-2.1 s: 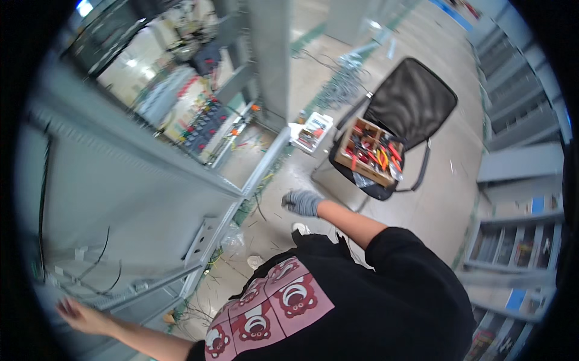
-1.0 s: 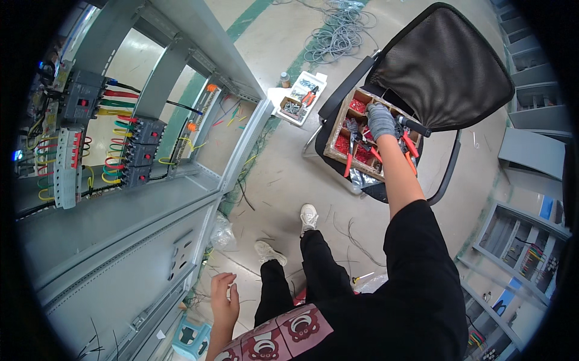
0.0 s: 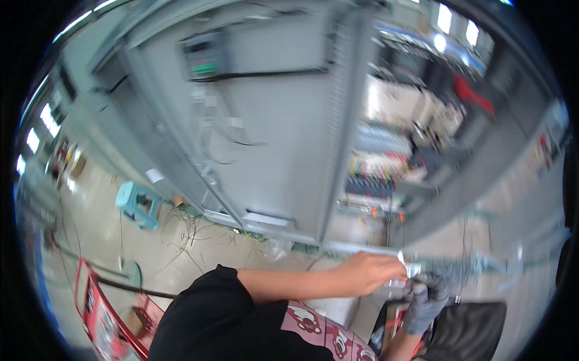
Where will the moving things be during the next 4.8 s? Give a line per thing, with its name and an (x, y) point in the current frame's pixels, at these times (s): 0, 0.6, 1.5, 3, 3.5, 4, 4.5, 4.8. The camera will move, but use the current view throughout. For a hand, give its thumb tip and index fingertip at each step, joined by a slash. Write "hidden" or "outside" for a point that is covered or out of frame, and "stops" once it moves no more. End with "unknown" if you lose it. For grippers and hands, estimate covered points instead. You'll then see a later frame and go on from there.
black cable tie: hidden (163, 189) (160, 109) (181, 79) (199, 65) (198, 64) (190, 66) (189, 67)
black cable tie: hidden (189, 194) (111, 165) stops
left hand: (393, 278)/(400, 271) (163, 190)/(156, 178) (161, 121)/(170, 111) (176, 83)/(173, 85) (193, 71)/(190, 72) (194, 70)/(191, 71) (188, 75)/(185, 69) (189, 74)/(185, 68)
right hand: (415, 283)/(418, 278) (163, 202)/(175, 188) (182, 132)/(192, 138) (196, 96)/(202, 84) (207, 71)/(195, 59) (214, 72)/(205, 67) (203, 74)/(191, 69) (193, 72)/(192, 66)

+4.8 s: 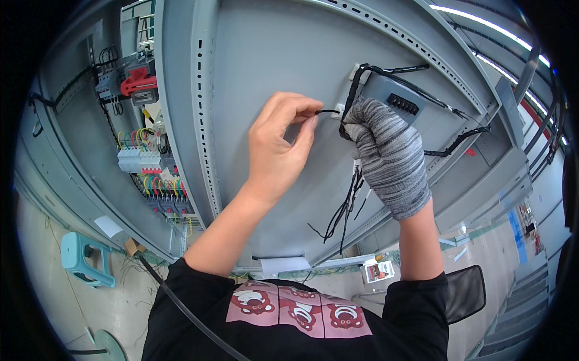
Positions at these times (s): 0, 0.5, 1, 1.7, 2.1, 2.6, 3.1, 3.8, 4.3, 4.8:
black cable tie: (332, 111) (331, 112) (332, 119) (327, 126) (344, 134) (345, 159) (354, 141) (331, 146) (295, 144) (311, 144)
black wrapped wire harness: (345, 135) (345, 135) (345, 135) (345, 135) (345, 135) (347, 130) (346, 122) (349, 121) (400, 144) (368, 135)
left hand: (311, 118)/(316, 107) (319, 124)/(321, 105) (319, 125)/(317, 102) (312, 126)/(302, 105) (328, 122)/(355, 118) (340, 106)/(351, 102) (339, 96)/(351, 94) (344, 93)/(346, 90) (348, 93)/(349, 89) (332, 88)/(350, 91)
right hand: (353, 129)/(353, 119) (345, 127)/(346, 118) (348, 126)/(348, 117) (340, 134)/(338, 120) (353, 139)/(344, 124) (352, 159)/(342, 151) (359, 141)/(353, 131) (351, 148)/(338, 137) (321, 138)/(313, 125) (406, 153)/(399, 150)

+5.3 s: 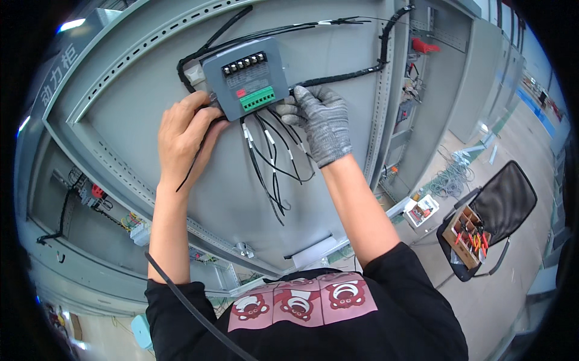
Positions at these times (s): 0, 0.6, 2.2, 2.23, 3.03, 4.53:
black cable tie: (191, 308) (191, 308) (191, 308) (191, 308) (191, 308) (203, 317)
left hand: (223, 125)/(218, 114) (225, 122)/(218, 122) (225, 129)/(215, 127) (224, 128)/(215, 127) (199, 121)/(204, 117) (205, 93)/(195, 74)
right hand: (297, 88)/(295, 90) (340, 90)/(337, 89) (294, 104)/(296, 92) (294, 104)/(295, 93) (294, 109)/(300, 100) (249, 293)/(224, 273)

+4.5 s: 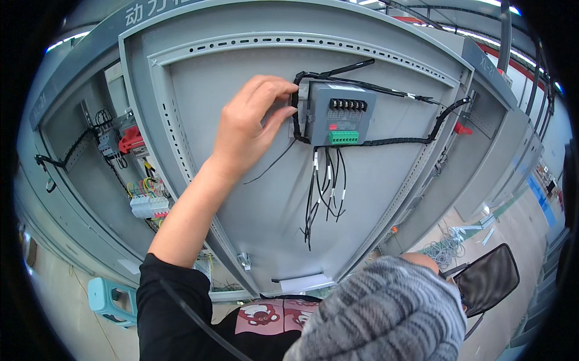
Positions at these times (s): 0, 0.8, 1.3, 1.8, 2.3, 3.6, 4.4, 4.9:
black cable tie: (190, 313) (238, 114) (249, 113) (250, 108) (259, 99) (280, 113) (261, 100) (254, 101)
black wrapped wire harness: (337, 145) (370, 142) (329, 147) (329, 147) (321, 147) (329, 146) (323, 143) (316, 142)
left hand: (290, 108)/(294, 88) (245, 132)/(263, 136) (229, 124)/(225, 126) (235, 113)/(229, 112) (237, 103)/(230, 104) (277, 141)/(291, 128) (275, 129)/(285, 125) (278, 139)/(284, 130)
right hand: (286, 299)/(272, 275) (296, 159)/(286, 155) (335, 79)/(320, 70) (341, 77)/(331, 70) (326, 94)/(322, 80) (292, 172)/(296, 139) (352, 157)/(354, 146) (347, 144)/(343, 143)

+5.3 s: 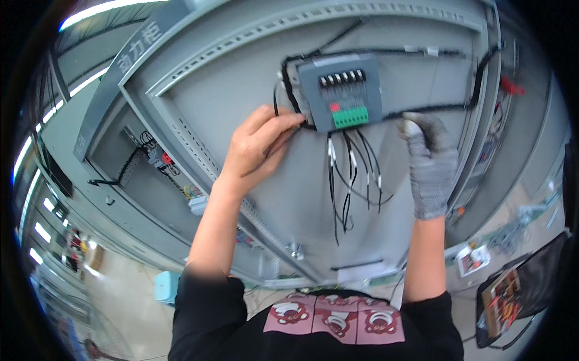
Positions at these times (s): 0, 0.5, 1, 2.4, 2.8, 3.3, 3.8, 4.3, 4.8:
black cable tie: (275, 142) (275, 142) (275, 142) (275, 142) (275, 142) (275, 142) (275, 142) (275, 142) (308, 128)
black cable tie: (275, 98) (280, 91) (280, 81) (396, 236) (444, 284) (453, 298) (476, 282) (451, 261) (313, 130)
yellow-handled cutting pliers: (508, 309) (508, 309) (508, 309) (508, 309) (508, 309) (507, 305) (511, 298) (459, 253) (349, 168)
black wrapped wire harness: (349, 129) (368, 120) stops
left hand: (289, 126)/(298, 116) (263, 101)/(261, 102) (265, 85)/(265, 85) (369, 263)/(378, 254) (441, 282)/(444, 282) (453, 296)/(454, 295) (475, 283)/(478, 277) (440, 266)/(441, 253) (316, 127)/(311, 120)
right hand: (403, 123)/(403, 118) (325, 84)/(313, 65) (311, 78)/(305, 63) (432, 269)/(436, 263) (481, 308)/(483, 312) (501, 314)/(504, 313) (504, 306)/(505, 304) (442, 274)/(446, 240) (355, 188)/(344, 185)

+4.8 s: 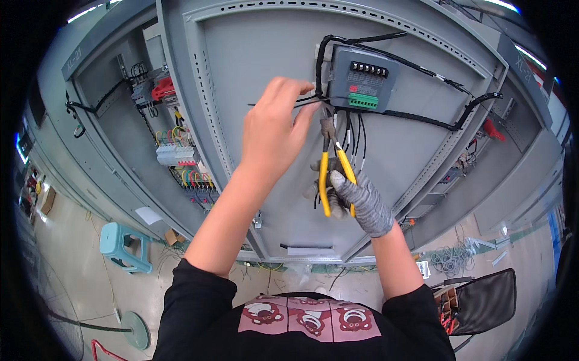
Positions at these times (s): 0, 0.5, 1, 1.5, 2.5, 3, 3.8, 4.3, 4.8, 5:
black cable tie: (305, 104) (310, 91) (306, 96) (307, 98) hidden hidden hidden (296, 120) (305, 107) (304, 107)
yellow-handled cutting pliers: (331, 149) (335, 133) (340, 129) (320, 133) (351, 132) (355, 130) (402, 141) (395, 133) (378, 122) (374, 122)
black wrapped wire harness: (354, 110) (354, 110) (354, 110) (354, 110) (354, 110) (354, 110) (354, 110) (359, 123) (353, 112) (352, 110)
left hand: (308, 102)/(306, 94) (308, 98)/(306, 95) (304, 101)/(307, 95) (309, 102)/(311, 98) (311, 101)/(312, 100) (310, 102)/(312, 99) (297, 135)/(301, 127) (320, 114)/(327, 114) (320, 100)/(319, 105) (318, 97)/(316, 102)
right hand: (331, 169)/(316, 166) (336, 157)/(324, 161) (355, 143)/(340, 141) (336, 157)/(320, 144) (352, 135)/(340, 137) (348, 140)/(350, 135) (380, 139)/(387, 133) (368, 137)/(378, 132) (358, 119)/(371, 119) (357, 116)/(369, 113)

